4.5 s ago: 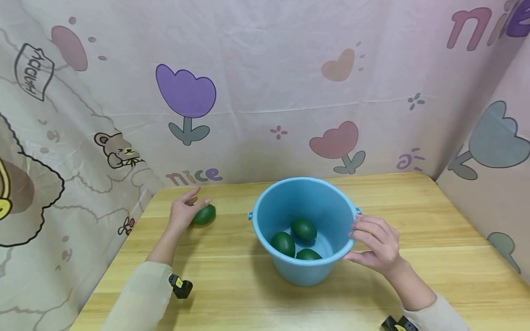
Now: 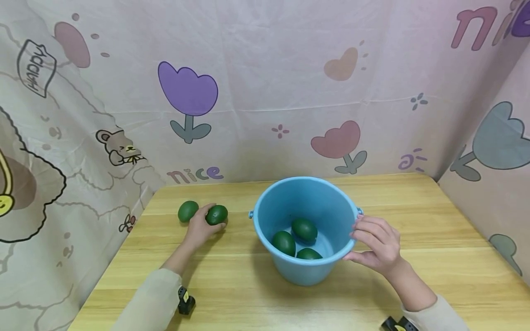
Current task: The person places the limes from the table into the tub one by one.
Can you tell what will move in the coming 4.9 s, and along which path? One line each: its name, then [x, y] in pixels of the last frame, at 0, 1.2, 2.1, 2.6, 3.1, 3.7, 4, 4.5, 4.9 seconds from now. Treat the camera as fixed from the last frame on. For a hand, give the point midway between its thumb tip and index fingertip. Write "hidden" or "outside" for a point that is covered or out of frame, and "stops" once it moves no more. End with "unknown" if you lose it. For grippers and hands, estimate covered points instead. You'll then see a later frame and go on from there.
green lime: [217, 215] [224, 221] [219, 228] [218, 227] [222, 230] [225, 229] [231, 226] [245, 222] [259, 218]
left hand: [212, 215] [222, 222] [216, 228] [215, 229] [219, 231] [224, 232] [230, 229] [245, 224] [259, 220]

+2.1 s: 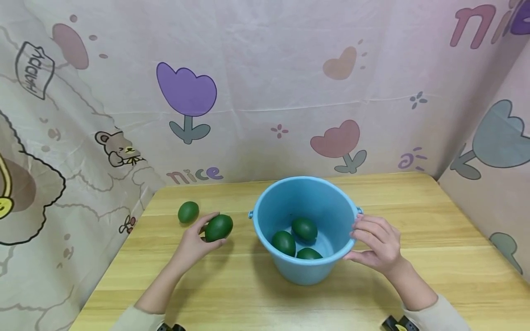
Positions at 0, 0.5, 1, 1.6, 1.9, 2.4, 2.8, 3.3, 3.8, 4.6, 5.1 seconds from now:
green lime: [219, 228] [217, 227] [222, 231] [225, 230] [230, 227] [244, 223] [259, 218] [276, 214] [292, 220] [319, 247] [319, 247]
left hand: [216, 229] [214, 229] [219, 232] [223, 232] [229, 230] [244, 225] [258, 221] [278, 217] [294, 222] [286, 206] [275, 199]

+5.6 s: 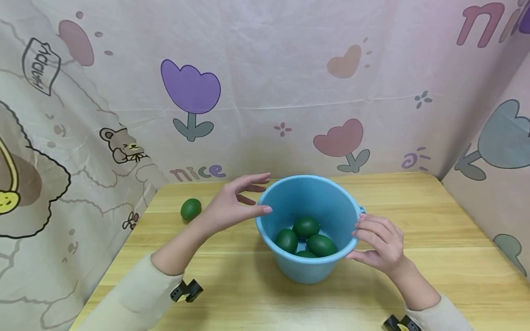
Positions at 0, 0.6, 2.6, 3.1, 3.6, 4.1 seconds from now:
left hand: [265, 193] [249, 189] [212, 180] [205, 176] [197, 175] [192, 174]

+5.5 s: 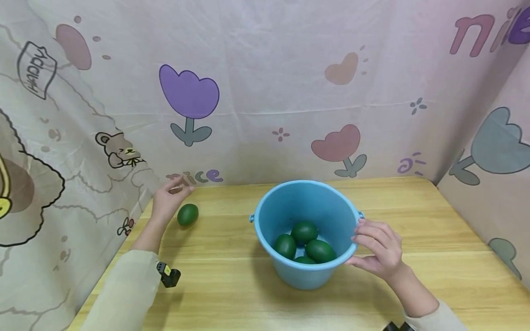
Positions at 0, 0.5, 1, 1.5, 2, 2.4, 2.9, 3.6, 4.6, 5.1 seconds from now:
green lime: [188, 215] [188, 215] [188, 215] [189, 212] [190, 210] [195, 213] [201, 215] [212, 221] [224, 230] [227, 236]
left hand: [179, 181] [178, 189] [182, 197] [182, 208] [185, 210] [189, 212] [195, 215] [209, 222] [220, 230] [221, 236]

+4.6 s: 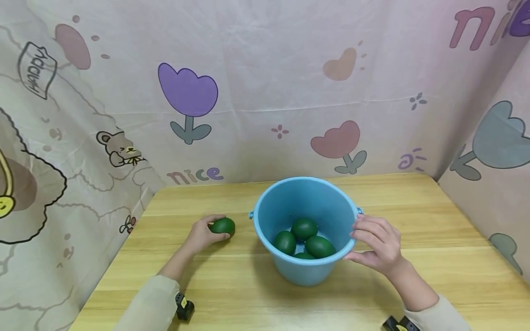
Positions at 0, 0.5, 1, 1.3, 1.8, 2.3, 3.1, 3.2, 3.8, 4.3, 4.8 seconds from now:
green lime: [223, 227] [226, 233] [223, 235] [222, 234] [222, 233] [221, 232] [220, 223] [220, 222] [223, 212] [229, 205] [239, 193]
left hand: [220, 227] [222, 233] [220, 236] [218, 235] [218, 235] [218, 233] [218, 224] [218, 223] [221, 213] [226, 205] [238, 194]

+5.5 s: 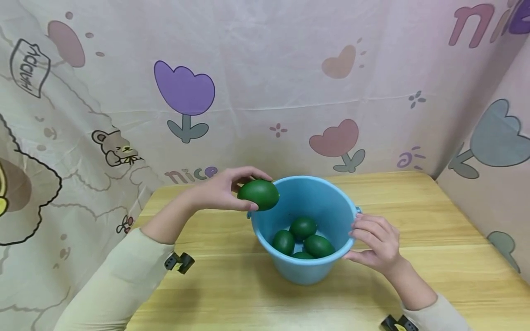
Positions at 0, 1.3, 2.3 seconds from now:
green lime: [258, 195] [299, 227] [299, 227]
left hand: [258, 196] [295, 201] [279, 204]

